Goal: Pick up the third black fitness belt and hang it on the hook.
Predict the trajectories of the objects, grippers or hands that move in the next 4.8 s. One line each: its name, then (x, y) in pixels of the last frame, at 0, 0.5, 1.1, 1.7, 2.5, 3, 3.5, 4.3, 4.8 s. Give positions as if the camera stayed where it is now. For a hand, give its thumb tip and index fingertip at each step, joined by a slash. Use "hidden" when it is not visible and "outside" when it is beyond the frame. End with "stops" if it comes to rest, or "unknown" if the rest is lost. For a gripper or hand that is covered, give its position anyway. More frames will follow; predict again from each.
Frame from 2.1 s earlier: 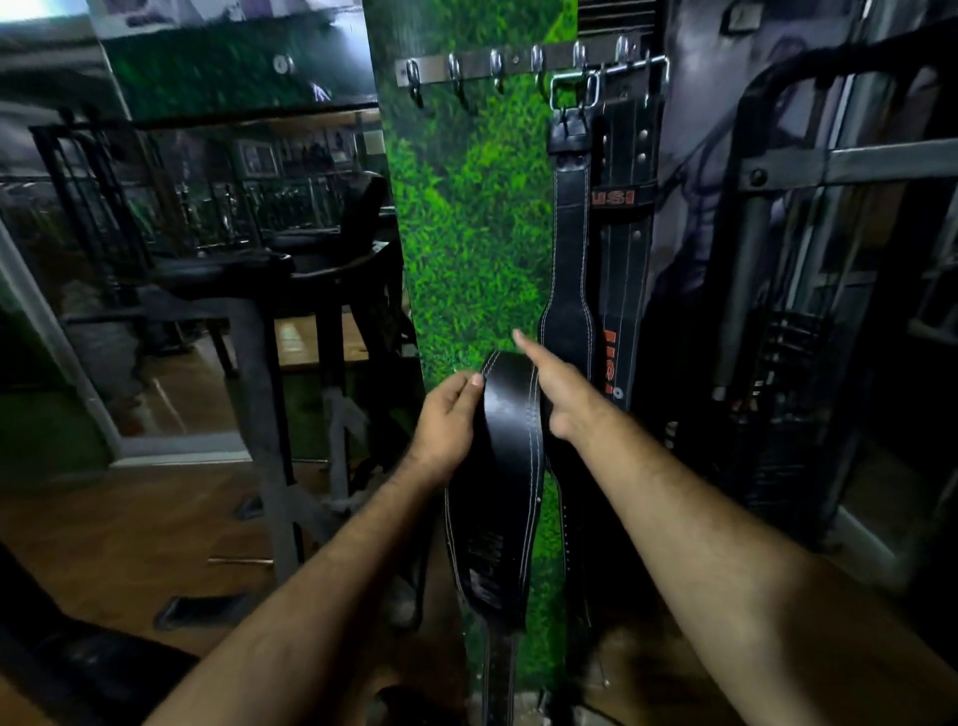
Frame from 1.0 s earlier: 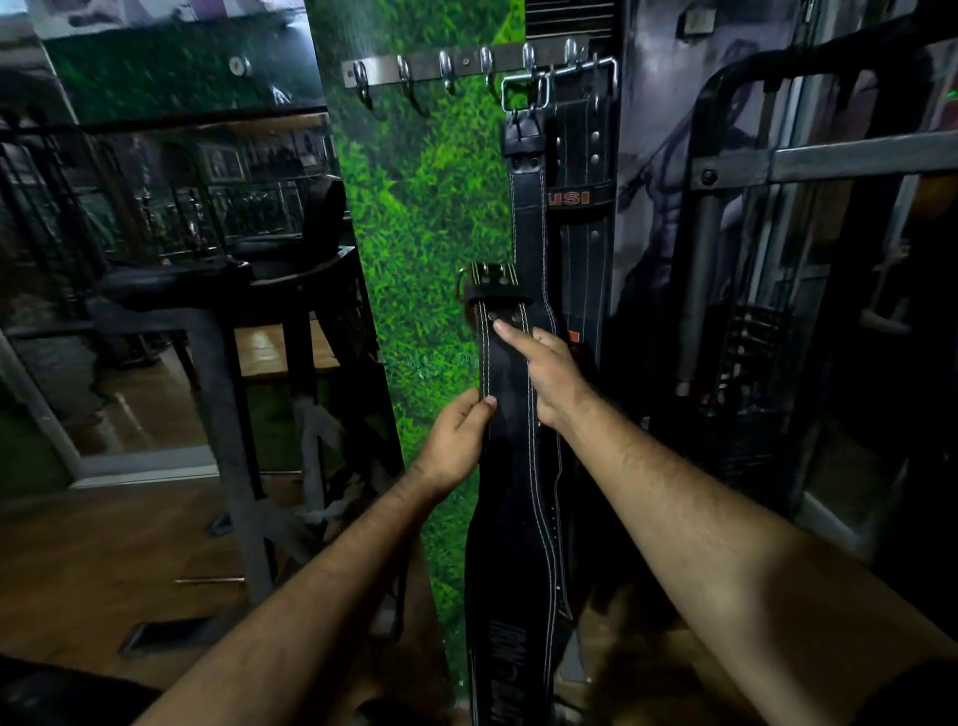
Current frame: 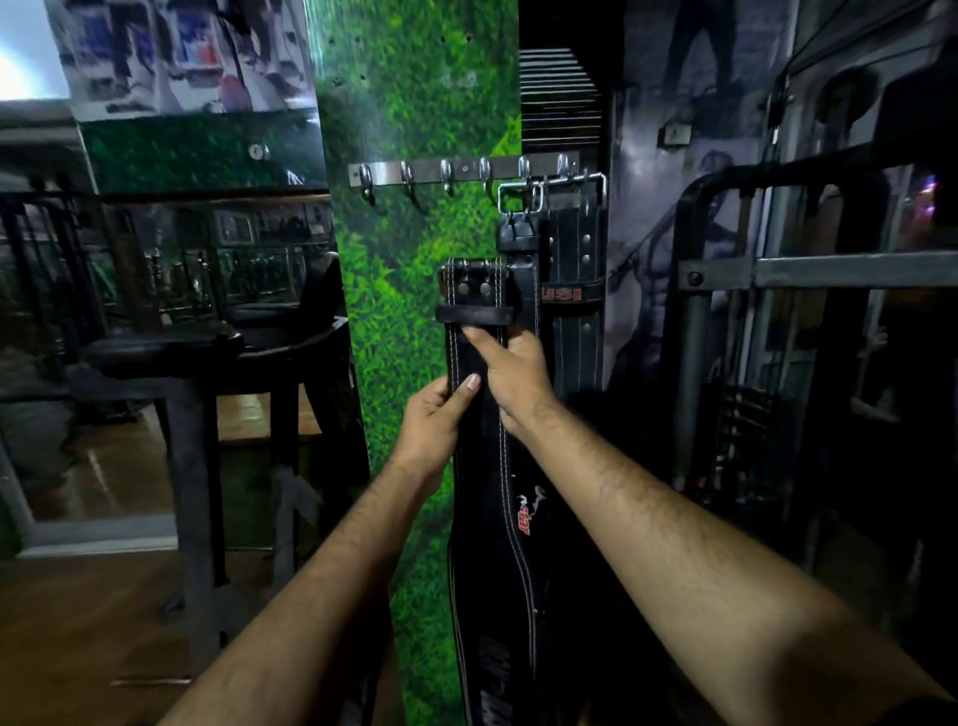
black Iron Blast fitness belt: (494, 584) (454, 585) (477, 608) (469, 601) (483, 565) (463, 511) (448, 505) (443, 545) (404, 569)
left hand: (478, 383)/(490, 382) (454, 514)/(459, 516) (482, 366)/(490, 360) (482, 532)/(484, 519) (455, 330)/(460, 343) (446, 313)/(450, 330) (446, 276)/(444, 299) (436, 348)/(439, 359) (386, 368)/(390, 376)
right hand: (465, 332)/(465, 325) (495, 298)/(499, 296) (469, 302)/(470, 302) (495, 303)/(497, 293) (469, 423)/(486, 429) (466, 399)/(469, 401) (440, 476)/(461, 466) (434, 449)/(449, 439) (457, 336)/(423, 396)

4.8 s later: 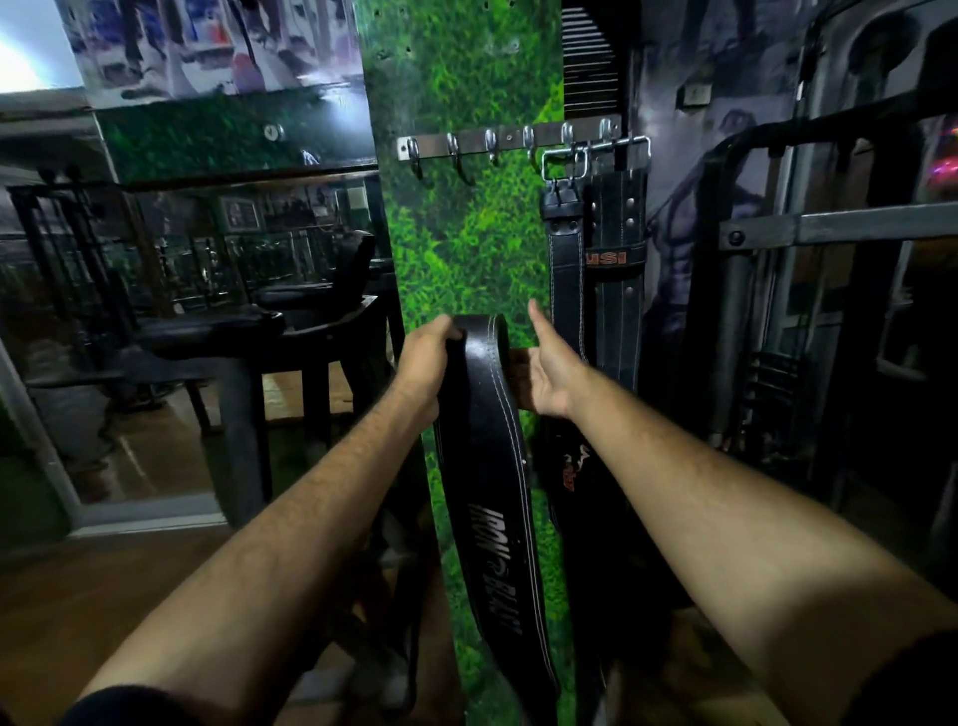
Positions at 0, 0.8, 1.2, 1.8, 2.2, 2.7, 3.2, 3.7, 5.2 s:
black Iron Blast fitness belt: (491, 509) (445, 560) (496, 528) (550, 494) (568, 500) (577, 493) (576, 464) (558, 378) (555, 433)
left hand: (462, 330)/(466, 338) (462, 340)/(456, 334) (491, 337)/(484, 317) (511, 326)/(507, 300) (509, 332)/(507, 311) (504, 277)/(515, 291) (507, 256)/(519, 273) (511, 161)/(518, 188) (535, 439)/(536, 426)
right hand: (523, 299)/(486, 358) (480, 384)/(481, 377) (505, 310)/(515, 324) (526, 296)/(531, 298) (531, 302)/(536, 303) (538, 300)/(540, 276) (535, 261)/(533, 267) (540, 169)/(539, 193) (544, 404)/(545, 399)

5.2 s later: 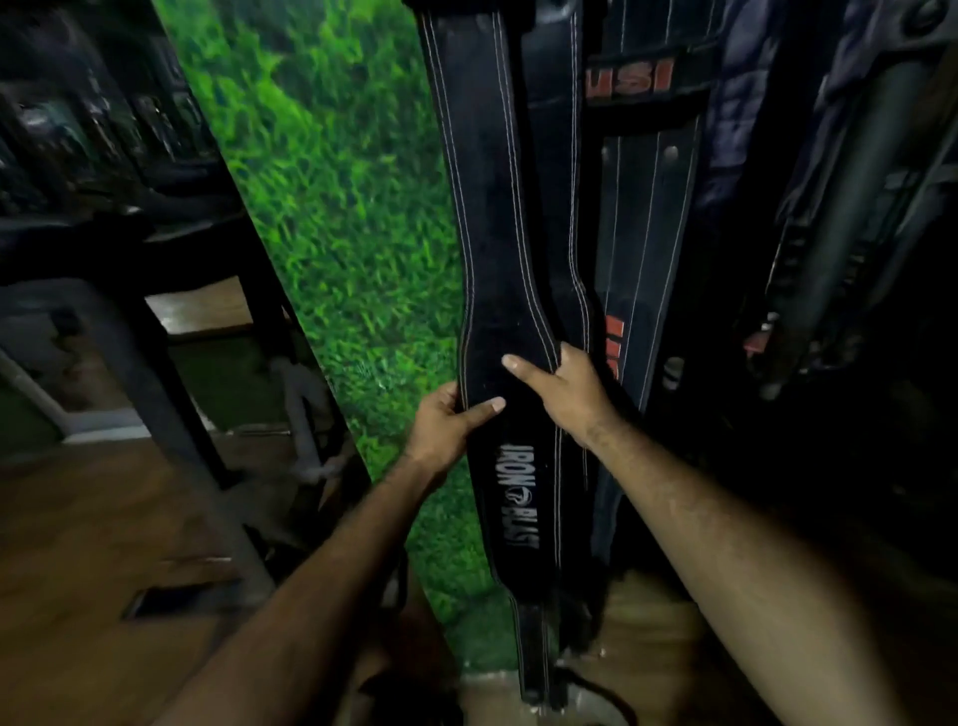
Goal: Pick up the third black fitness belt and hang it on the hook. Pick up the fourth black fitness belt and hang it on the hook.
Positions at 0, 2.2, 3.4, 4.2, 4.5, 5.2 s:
black Iron Blast fitness belt: (513, 434) hidden (485, 503) stops
left hand: (496, 412)/(498, 390) outside outside outside outside (325, 575)/(301, 601)
right hand: (508, 362)/(511, 349) outside outside outside (416, 698)/(395, 699) (319, 683)/(347, 635)

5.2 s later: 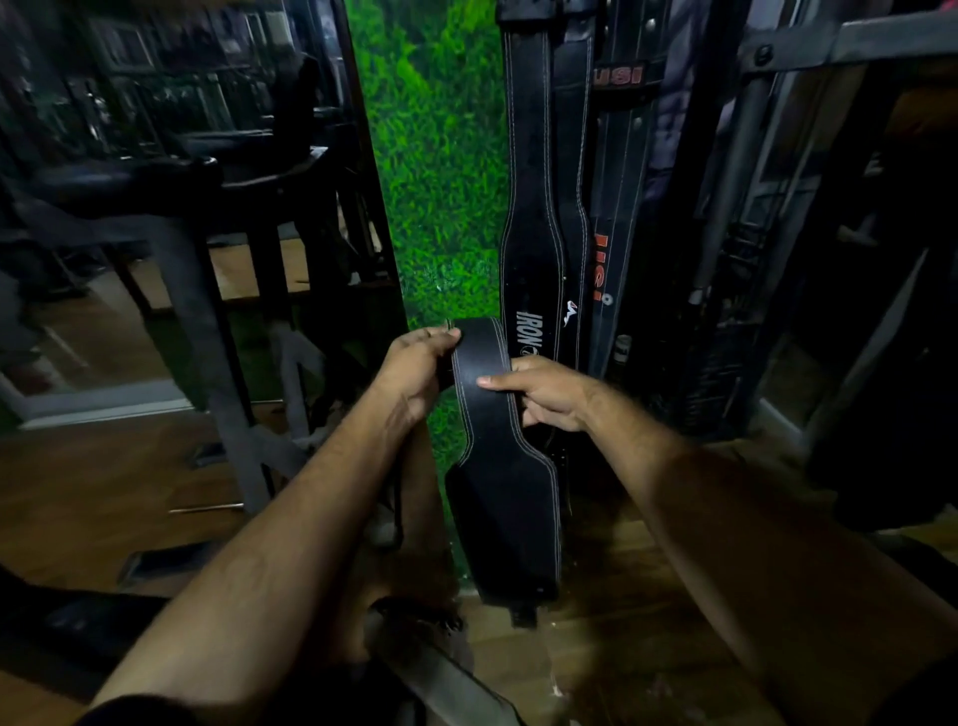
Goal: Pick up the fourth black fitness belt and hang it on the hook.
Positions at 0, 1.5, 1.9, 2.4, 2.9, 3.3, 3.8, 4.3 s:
black wide-pad fitness belt: (506, 516) (568, 486) (531, 455) (526, 453) (518, 459) (504, 450) (538, 424) (559, 421)
left hand: (462, 340)/(457, 344) (499, 188)/(508, 187) (490, 128)/(497, 120) (444, 112)/(453, 109) (458, 92)/(468, 89) (463, 96)/(475, 96) (478, 105)/(484, 111) (533, 291)/(540, 283)
right hand: (472, 382)/(471, 381) (504, 223)/(508, 225) (479, 314)/(519, 321) (467, 331)/(483, 339) (454, 299)/(488, 310) (481, 406)/(504, 394) (500, 134)/(523, 175) (538, 111)/(555, 162)

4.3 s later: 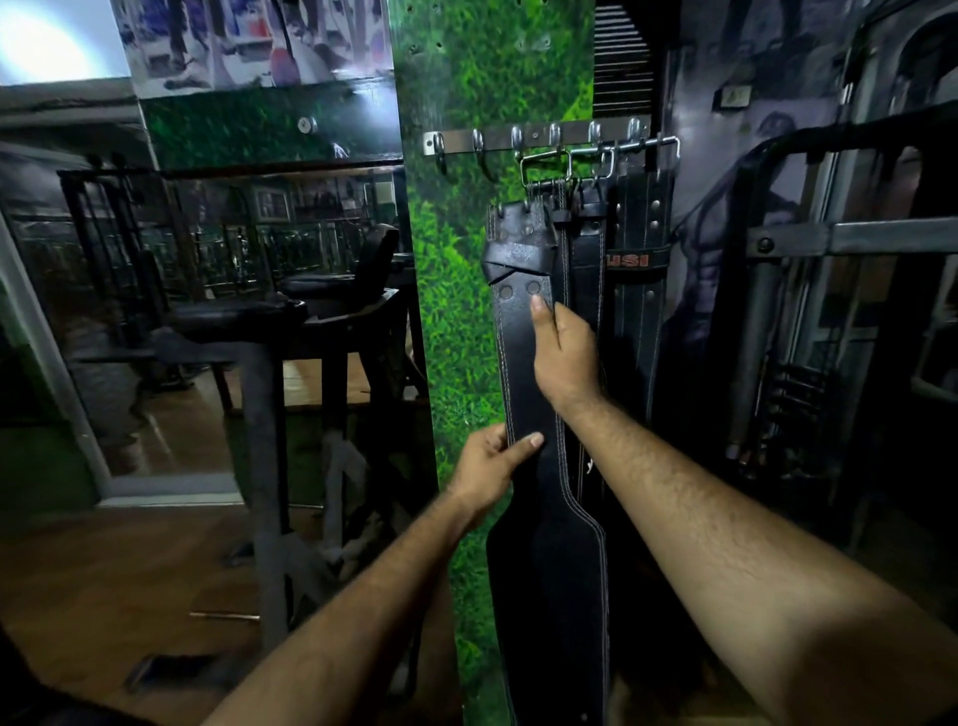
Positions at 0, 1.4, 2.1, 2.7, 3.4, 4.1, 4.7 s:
black wide-pad fitness belt: (548, 584) (479, 607) (458, 576) (490, 487) (447, 465) (460, 488) (466, 509)
left hand: (535, 444)/(543, 436) (418, 294)/(423, 314) (453, 294)/(455, 292) (439, 221)/(453, 238) (426, 198)/(432, 206) (448, 331)/(447, 337) (457, 461)/(453, 452)
right hand: (536, 300)/(549, 340) (435, 353)/(466, 379) (478, 296)/(498, 298) (461, 227)/(466, 239) (448, 198)/(452, 219) (454, 367)/(477, 378) (468, 487)/(477, 491)

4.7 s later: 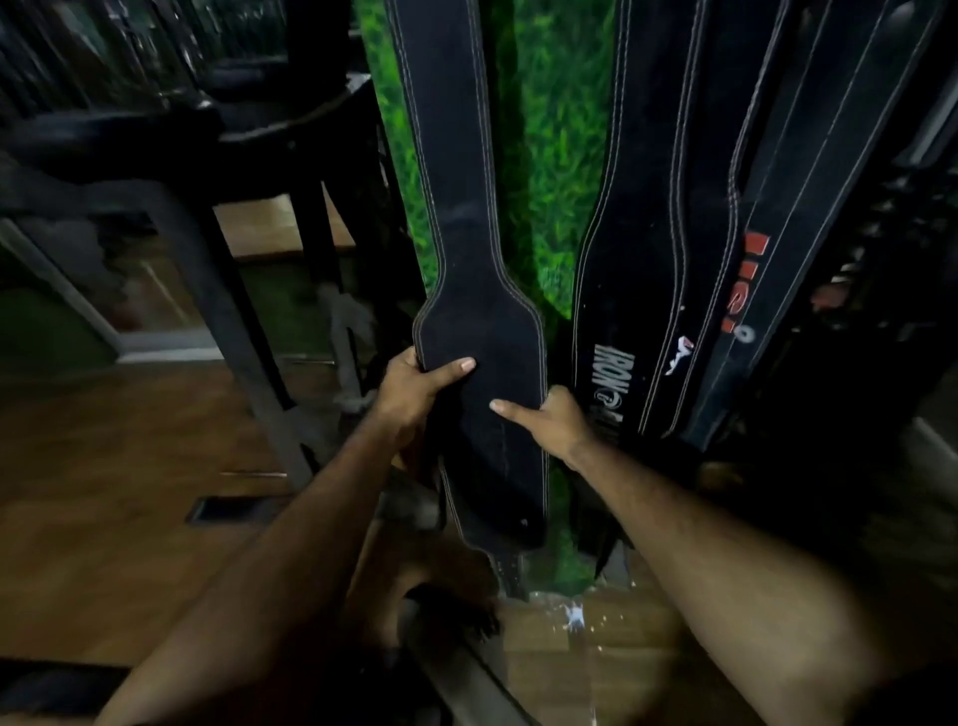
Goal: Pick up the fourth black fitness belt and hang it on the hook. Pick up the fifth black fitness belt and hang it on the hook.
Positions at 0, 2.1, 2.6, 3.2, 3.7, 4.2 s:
black wide-pad fitness belt: (486, 404) hidden (501, 366) stops
black USI fitness belt with pale lining: (457, 666) hidden outside (483, 714) (478, 718) (462, 712)

